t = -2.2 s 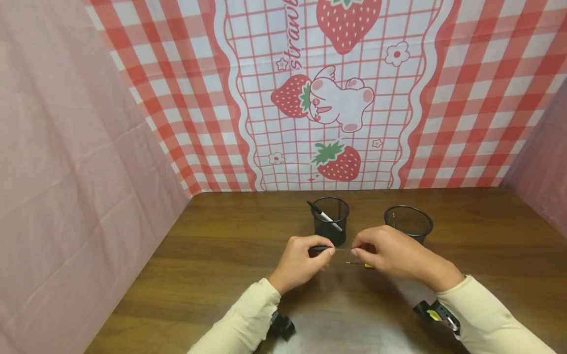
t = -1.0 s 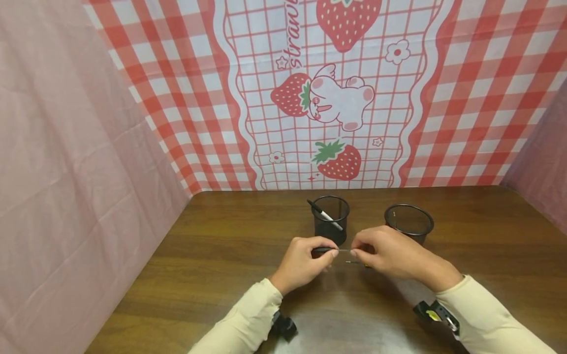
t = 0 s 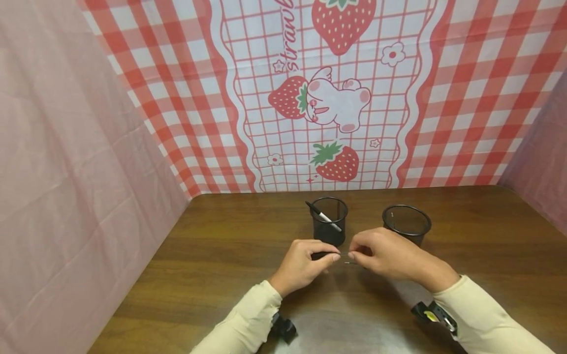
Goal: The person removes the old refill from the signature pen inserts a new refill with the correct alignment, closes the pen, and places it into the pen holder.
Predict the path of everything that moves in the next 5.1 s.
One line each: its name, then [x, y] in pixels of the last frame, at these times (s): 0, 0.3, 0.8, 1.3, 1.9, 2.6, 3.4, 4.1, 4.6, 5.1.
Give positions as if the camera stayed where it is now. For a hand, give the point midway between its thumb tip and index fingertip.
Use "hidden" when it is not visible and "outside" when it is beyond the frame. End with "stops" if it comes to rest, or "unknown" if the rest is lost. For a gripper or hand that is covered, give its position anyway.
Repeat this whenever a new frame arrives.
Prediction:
right hand: [355, 256] [355, 256] [359, 256] [364, 256] [373, 261] [380, 267] [379, 266] [376, 261] stops

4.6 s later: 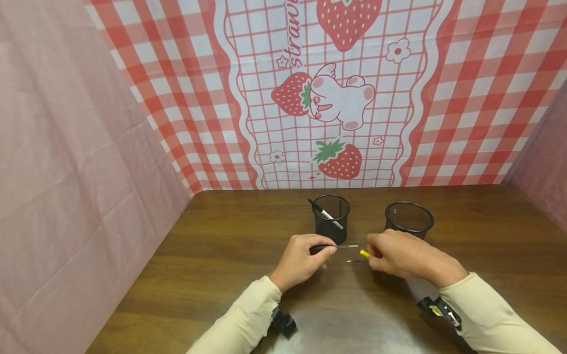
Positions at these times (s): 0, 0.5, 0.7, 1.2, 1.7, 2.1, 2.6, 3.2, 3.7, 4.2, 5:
yellow pen barrel: [367, 255] [371, 258] [373, 256] [371, 251] [368, 250] [367, 247] [365, 246] [358, 248] [356, 250] stops
right hand: [377, 258] [379, 260] [380, 259] [377, 253] [374, 252] [373, 250] [368, 249] [360, 249] [358, 251] stops

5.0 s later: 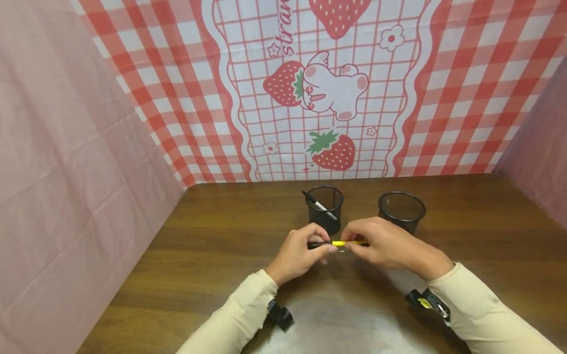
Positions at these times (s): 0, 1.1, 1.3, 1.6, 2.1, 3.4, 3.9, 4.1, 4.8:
right hand: [348, 245] [344, 245] [342, 246] [341, 246] [339, 248] [338, 239] [346, 246] [343, 247] [340, 245]

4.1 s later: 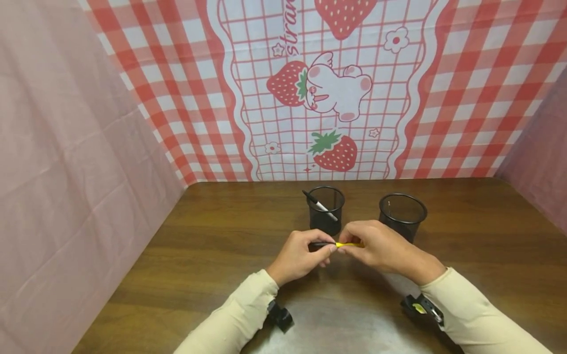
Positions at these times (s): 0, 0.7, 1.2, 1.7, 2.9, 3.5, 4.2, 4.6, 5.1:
yellow pen barrel: [350, 245] [348, 243] [349, 242] [347, 238] [341, 238] [342, 239] stops

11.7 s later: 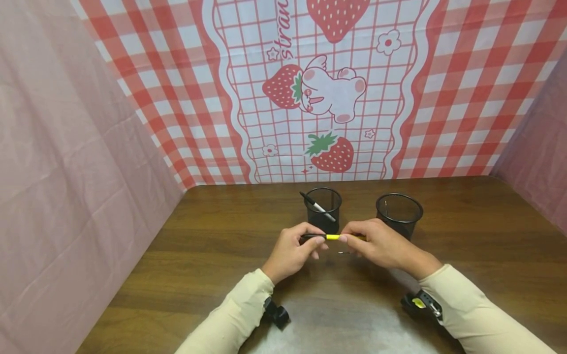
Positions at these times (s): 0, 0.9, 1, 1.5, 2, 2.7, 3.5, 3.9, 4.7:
black pen grip section: [313, 236] [313, 236] [313, 236] [312, 232] [312, 230] [304, 223] [298, 217] [300, 218] [294, 213]
yellow pen barrel: [338, 237] [344, 239] [343, 239] [336, 238] [334, 239] [327, 236] [323, 233] [326, 233] [322, 229]
left hand: [329, 237] [329, 238] [329, 238] [328, 233] [328, 232] [319, 225] [312, 219] [317, 220] [312, 215]

